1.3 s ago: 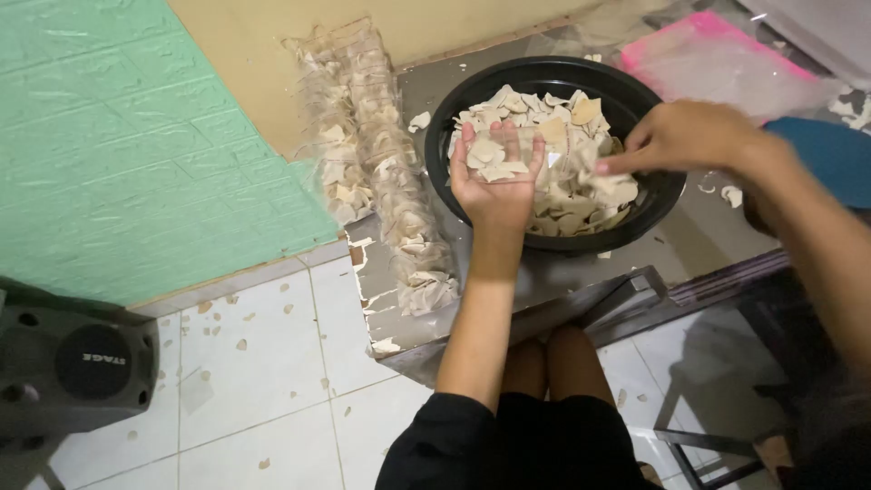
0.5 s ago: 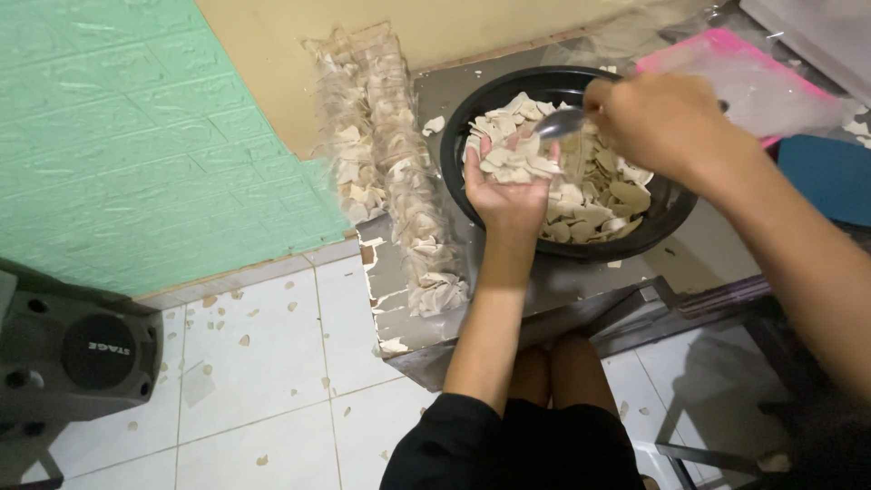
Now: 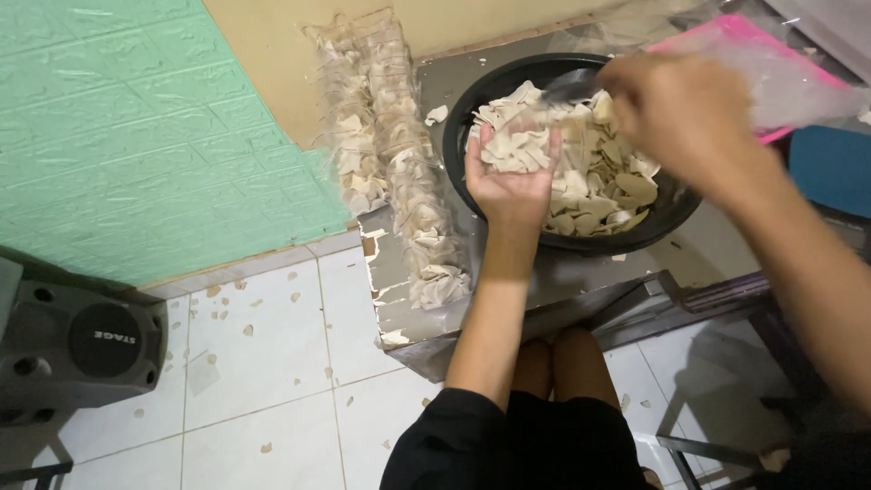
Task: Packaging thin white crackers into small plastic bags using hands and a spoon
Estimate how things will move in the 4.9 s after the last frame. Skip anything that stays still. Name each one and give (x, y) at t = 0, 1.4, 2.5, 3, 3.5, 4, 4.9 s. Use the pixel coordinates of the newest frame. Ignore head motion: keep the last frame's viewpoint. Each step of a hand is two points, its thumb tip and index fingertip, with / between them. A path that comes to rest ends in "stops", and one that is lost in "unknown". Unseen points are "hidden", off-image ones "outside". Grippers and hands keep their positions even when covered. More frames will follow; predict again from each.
metal spoon: (592, 82) (571, 186) (596, 117) (572, 95) (561, 120) (608, 83) (637, 184)
small clear plastic bag of crackers: (520, 147) (517, 150) (522, 151) (527, 144) (521, 145) (518, 146) (562, 164)
left hand: (474, 140)/(486, 124) (466, 139)/(483, 127) (471, 143)/(480, 128) (469, 143)/(485, 129) (484, 131)/(514, 106) (470, 146)/(514, 113) (494, 155)/(560, 126)
right hand: (640, 84)/(601, 86) (540, 219)/(574, 207) (556, 143)/(632, 124) (601, 91)/(583, 81) (579, 130)/(551, 117) (642, 92)/(625, 75) (634, 160)/(618, 153)

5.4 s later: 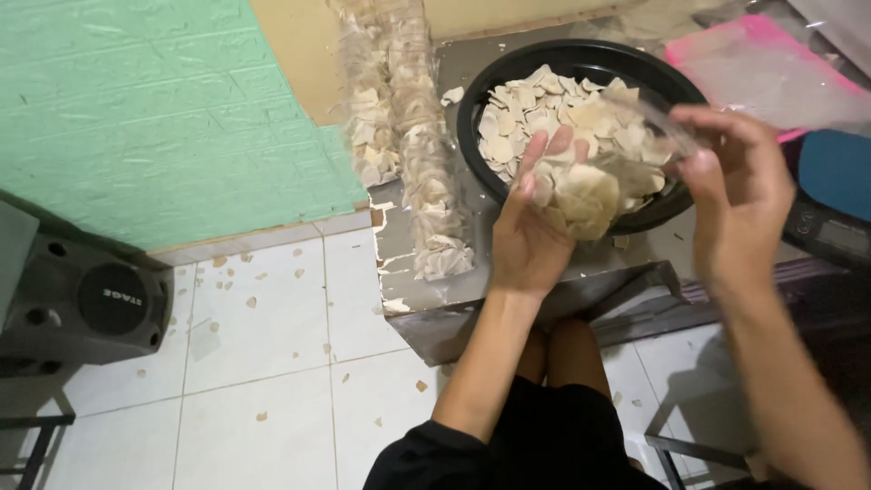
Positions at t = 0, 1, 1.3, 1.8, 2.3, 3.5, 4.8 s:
small clear plastic bag of crackers: (585, 191) (587, 223) (569, 273) (454, 361) (357, 243) (386, 185) (393, 184)
left hand: (532, 182)/(541, 136) (577, 250)/(567, 225) (572, 305)/(560, 269) (452, 387)/(449, 362) (350, 260)/(342, 257) (376, 194)/(368, 179) (339, 172)/(325, 161)
right hand: (693, 149)/(691, 119) (606, 247)/(619, 217) (601, 265)/(597, 261) (510, 358)/(498, 345) (554, 325)/(542, 323) (562, 327)/(551, 325) (565, 327)/(554, 323)

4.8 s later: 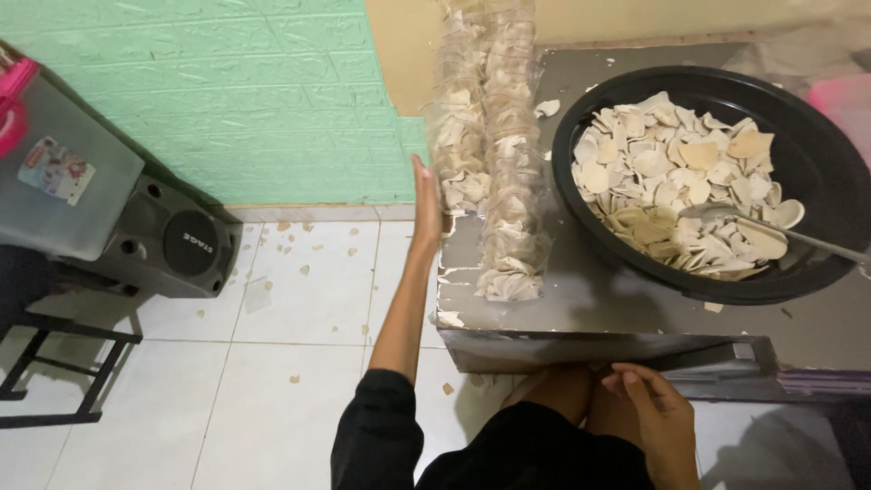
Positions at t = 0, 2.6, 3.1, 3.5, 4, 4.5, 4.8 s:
small clear plastic bag: hidden outside (734, 349) (677, 334) (636, 326) (662, 339) (655, 327)
right hand: (630, 373)/(617, 366) outside (840, 345)/(793, 307) (773, 347)/(743, 320) (728, 371)/(694, 363) (702, 364)/(695, 357) (724, 381)/(680, 349)

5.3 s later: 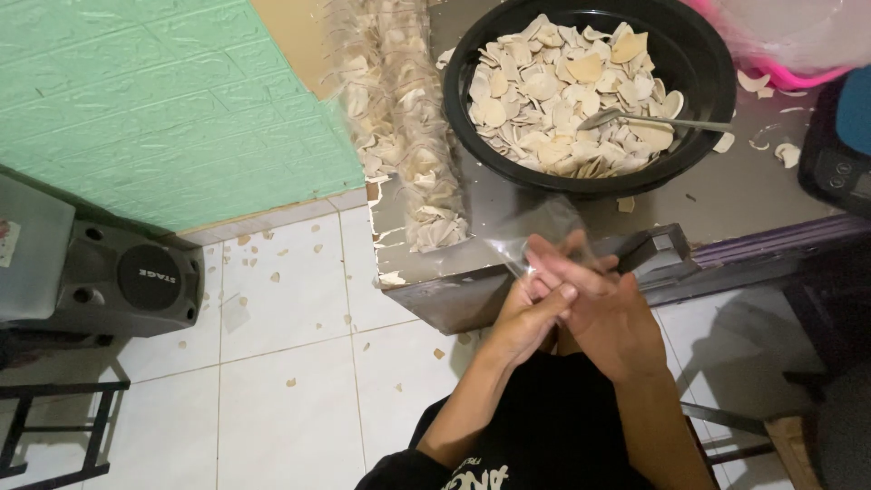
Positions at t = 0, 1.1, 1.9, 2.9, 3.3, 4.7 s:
metal spoon: (655, 120) (655, 120) (655, 120) (646, 121) (620, 126) (618, 73)
small clear plastic bag: (542, 245) (567, 252) (510, 252) (523, 115) (527, 111) (521, 95)
left hand: (572, 289)/(564, 291) (567, 337)/(567, 313) (488, 235)/(486, 169) (489, 60)/(488, 40) (475, 63)/(494, 48) (476, 66)/(483, 55)
right hand: (637, 272)/(559, 248) (634, 284)/(583, 232) (607, 284)/(558, 269) (660, 122)/(667, 127) (566, 163)/(610, 147) (562, 106)/(649, 79)

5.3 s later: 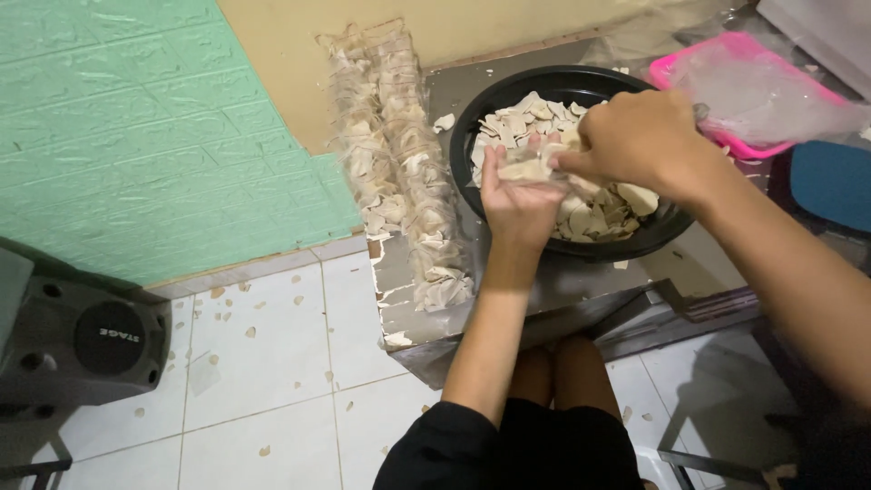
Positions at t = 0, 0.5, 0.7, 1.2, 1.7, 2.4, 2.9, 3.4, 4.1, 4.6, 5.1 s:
metal spoon: (588, 147) (563, 143) (559, 144) (618, 159) (598, 194) (607, 195) (613, 196) (671, 151) (571, 140) (594, 155) (586, 198)
left hand: (488, 146)/(511, 138) (484, 150)/(505, 132) (486, 152)/(496, 132) (476, 153)/(489, 134) (473, 152)/(487, 133) (475, 150)/(489, 131) (477, 152)/(491, 134) (481, 154)/(489, 134) (473, 150)/(498, 143) (467, 156)/(492, 144) (469, 158)/(492, 144)
right hand: (548, 160)/(608, 160) (602, 146)/(558, 135) (595, 147)/(556, 137) (631, 167)/(615, 165) (575, 209)/(602, 199) (571, 216)/(593, 211) (567, 228)/(596, 212) (629, 182)/(707, 185) (577, 147)/(583, 150) (604, 157)/(608, 155) (578, 207)/(596, 207)

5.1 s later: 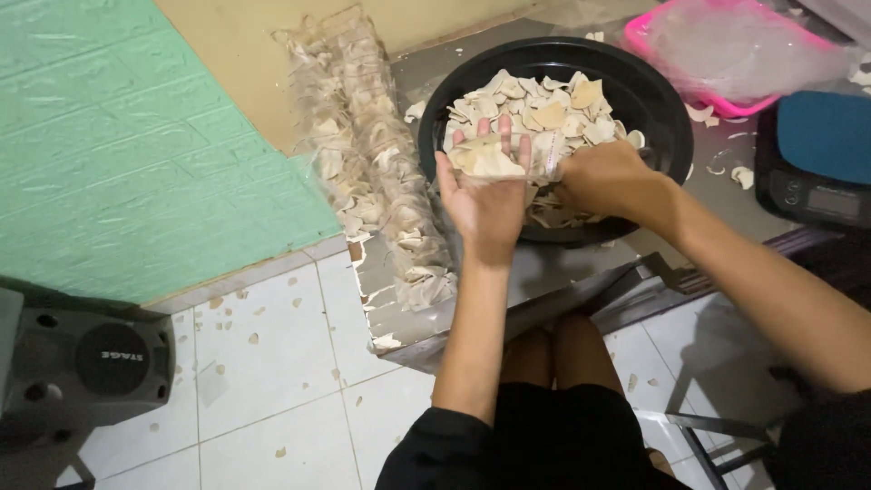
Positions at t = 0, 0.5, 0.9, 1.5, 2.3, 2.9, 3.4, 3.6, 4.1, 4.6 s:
metal spoon: (565, 181) (572, 171) (579, 162) (573, 122) (524, 117) (517, 133) (576, 154) (566, 173) (571, 170) (578, 166)
left hand: (437, 154)/(460, 136) (435, 153)/(460, 136) (433, 153)/(451, 131) (440, 152)/(470, 126) (442, 150)/(495, 116) (515, 159)/(492, 132) (439, 151)/(458, 132) (437, 152)/(454, 141) stops
right hand: (558, 191)/(578, 189) (543, 187)/(556, 188) (548, 189)/(589, 194) (542, 139)/(626, 133) (568, 115)/(527, 75) (545, 143)/(519, 131) (588, 159)/(577, 149) (569, 173)/(580, 173) (551, 183)/(567, 180) (553, 190)/(598, 183)

